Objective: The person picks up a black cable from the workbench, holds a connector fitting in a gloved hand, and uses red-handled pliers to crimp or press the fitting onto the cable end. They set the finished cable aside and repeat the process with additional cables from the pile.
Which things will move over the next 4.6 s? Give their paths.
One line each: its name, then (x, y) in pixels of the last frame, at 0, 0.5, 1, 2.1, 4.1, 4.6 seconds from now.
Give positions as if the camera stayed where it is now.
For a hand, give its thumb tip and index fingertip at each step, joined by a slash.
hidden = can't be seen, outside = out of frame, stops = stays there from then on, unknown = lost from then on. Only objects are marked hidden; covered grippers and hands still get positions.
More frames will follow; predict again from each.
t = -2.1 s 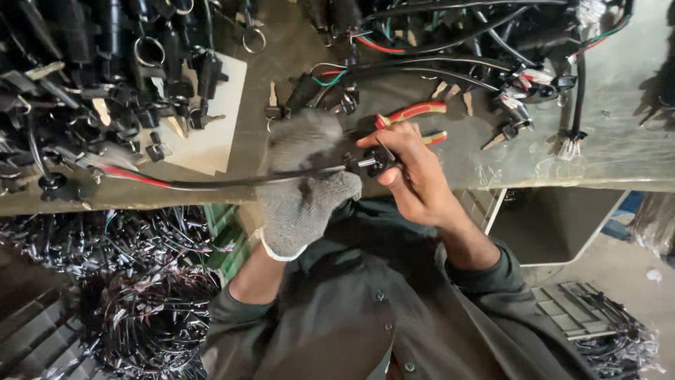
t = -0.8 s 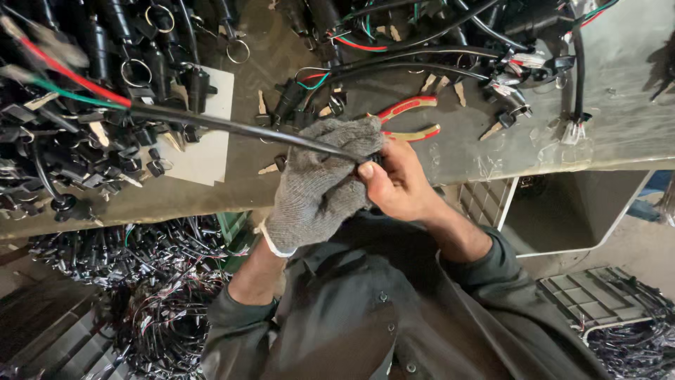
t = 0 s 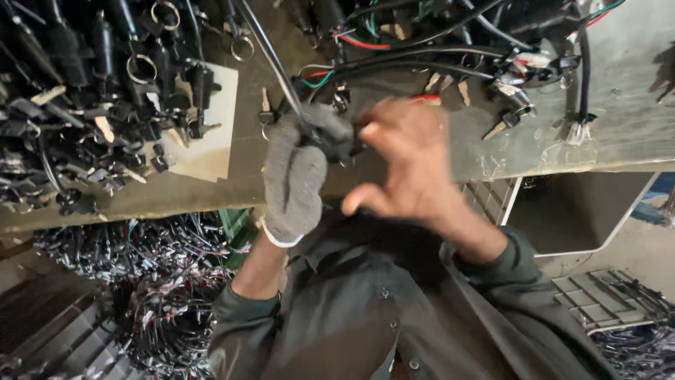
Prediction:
red and yellow pliers: (422, 101) (408, 156) (393, 160) (385, 166) (405, 112) (405, 112)
black cable with key switch: (272, 58) (411, 75) (428, 91) (433, 86) hidden hidden
black cable with key switch: (390, 66) (390, 66) (390, 66) (390, 66) outside (340, 191)
left hand: (322, 158)/(322, 123) (345, 197)/(357, 157) (361, 217)/(352, 142) (380, 214)/(363, 152) (292, 34)/(302, 35) (355, 164)/(365, 160)
right hand: (344, 203)/(371, 137) (384, 166)/(376, 143) (362, 167)/(386, 137) (361, 158)/(385, 150) outside (339, 255)/(334, 258)

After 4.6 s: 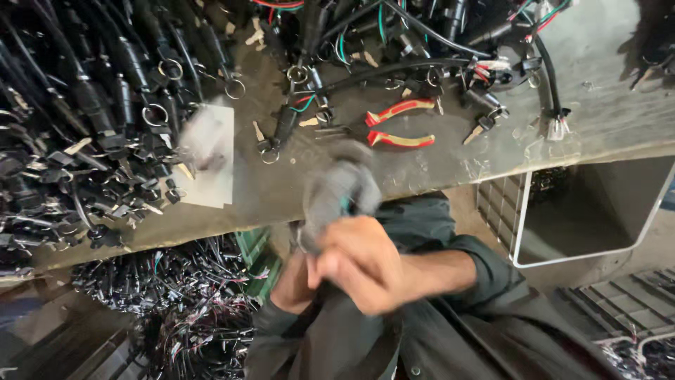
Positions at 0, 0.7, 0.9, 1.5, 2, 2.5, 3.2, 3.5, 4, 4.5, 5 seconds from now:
black cable with key switch: (332, 206) (393, 212) (455, 240) (254, 173) (244, 176) (244, 182) (249, 129) (240, 146) (247, 154) (266, 153) (261, 227)
left hand: (348, 180)/(358, 176) (395, 263)/(405, 249) (431, 264)/(437, 251) (335, 177)/(314, 152) (357, 204)/(338, 177) (342, 195)/(323, 174) (334, 177)/(309, 148) (336, 190)/(325, 172) (337, 189)/(322, 168) (364, 205)/(358, 159) (357, 233)/(355, 207)
right hand: (325, 262)/(322, 266) (408, 266)/(374, 221) (610, 210)/(574, 245) (363, 189)/(359, 154) (364, 184)/(349, 161) (354, 189)/(345, 160) (349, 180)/(334, 164) (342, 189)/(332, 163) (343, 187)/(338, 159) (358, 190)/(351, 187) (363, 227)/(352, 225)

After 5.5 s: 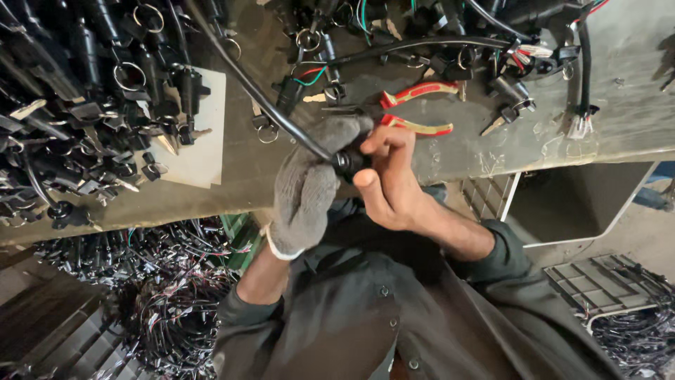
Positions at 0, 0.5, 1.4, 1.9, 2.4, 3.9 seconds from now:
red and yellow pliers: (400, 108) (400, 108) (434, 117) (392, 166) (383, 162) (374, 151)
black cable with key switch: (253, 93) (252, 116) (399, 71) (417, 82) (381, 83) (407, 67)
left hand: (330, 174)/(341, 137) (338, 199)/(351, 141) (342, 175)/(362, 150) (341, 199)/(340, 149) (368, 201)/(327, 145) (340, 168)/(301, 112)
right hand: (362, 167)/(377, 141) (380, 143)/(390, 137) (429, 127)/(431, 94) (364, 165)/(383, 140) (364, 161)/(382, 140) (372, 147)/(375, 120)

